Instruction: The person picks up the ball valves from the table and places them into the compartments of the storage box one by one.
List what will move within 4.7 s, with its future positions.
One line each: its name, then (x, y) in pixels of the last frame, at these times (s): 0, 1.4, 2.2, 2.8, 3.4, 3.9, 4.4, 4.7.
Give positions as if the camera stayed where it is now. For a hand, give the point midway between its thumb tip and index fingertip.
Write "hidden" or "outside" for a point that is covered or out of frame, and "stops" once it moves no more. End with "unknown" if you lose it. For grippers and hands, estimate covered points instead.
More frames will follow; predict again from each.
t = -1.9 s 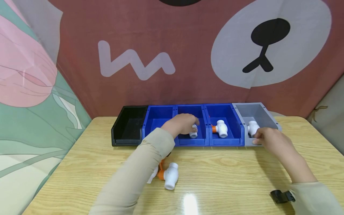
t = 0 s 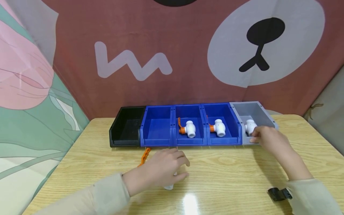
white ball valve with orange handle: (169, 177) (169, 176) (169, 176) (164, 170) (160, 156) (159, 134) (159, 127) (160, 127)
left hand: (190, 171) (178, 181) (177, 181) (173, 173) (169, 159) (167, 138) (167, 131) (168, 130)

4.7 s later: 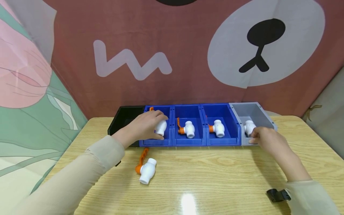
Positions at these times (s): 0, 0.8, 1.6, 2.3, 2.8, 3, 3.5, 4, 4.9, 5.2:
left hand: (167, 130) (167, 128) (167, 132) (167, 132) (169, 130) (168, 128) (164, 129) (164, 142) (160, 167) (159, 170)

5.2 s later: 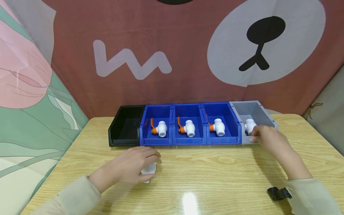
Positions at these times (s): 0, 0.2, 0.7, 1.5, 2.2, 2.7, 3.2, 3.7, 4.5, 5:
white ball valve with orange handle: (148, 170) (148, 170) (147, 170) (148, 171) (144, 172) (134, 174) (126, 167) (121, 155) (122, 138) (124, 129)
left hand: (160, 169) (159, 171) (157, 176) (156, 176) (151, 179) (140, 182) (132, 173) (126, 161) (128, 144) (131, 134)

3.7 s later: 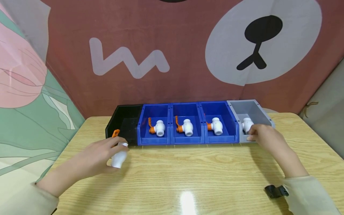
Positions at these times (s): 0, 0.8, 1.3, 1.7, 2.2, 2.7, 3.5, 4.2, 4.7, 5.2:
white ball valve with orange handle: (118, 155) (119, 137) (122, 129) (124, 125) (126, 123) (128, 125) (130, 128) stops
left hand: (124, 161) (126, 144) (128, 134) (131, 129) (133, 125) (134, 128) stops

